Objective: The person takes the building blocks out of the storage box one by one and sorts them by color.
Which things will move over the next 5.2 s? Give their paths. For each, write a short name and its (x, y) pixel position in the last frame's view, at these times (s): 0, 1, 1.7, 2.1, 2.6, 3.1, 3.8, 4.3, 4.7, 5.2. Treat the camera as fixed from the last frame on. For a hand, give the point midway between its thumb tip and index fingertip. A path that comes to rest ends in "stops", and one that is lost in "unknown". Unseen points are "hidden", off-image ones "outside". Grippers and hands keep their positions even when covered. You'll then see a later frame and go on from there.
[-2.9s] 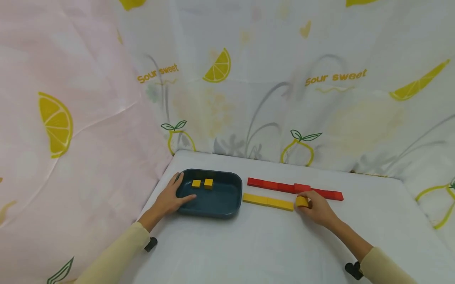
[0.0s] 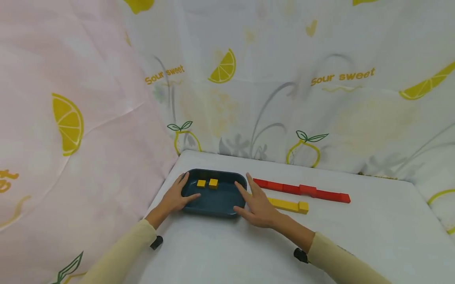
yellow cube block: (213, 183) (213, 183) (213, 183) (212, 192) (211, 189) (213, 188) (249, 186) (294, 198) (316, 202) (317, 208)
right hand: (231, 196) (197, 189) (201, 184) (203, 195) (202, 192) (202, 191) (241, 189) (286, 201) (307, 204) (308, 211)

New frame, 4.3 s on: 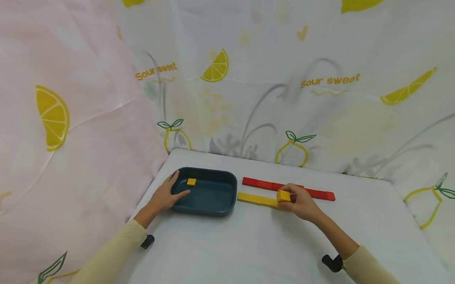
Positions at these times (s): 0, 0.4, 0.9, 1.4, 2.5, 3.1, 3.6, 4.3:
yellow cube block: (284, 196) (304, 200) (305, 206) (301, 206) stops
right hand: (275, 199) (295, 203) (296, 209) (292, 209) (295, 195) (262, 184) (210, 182) (185, 185)

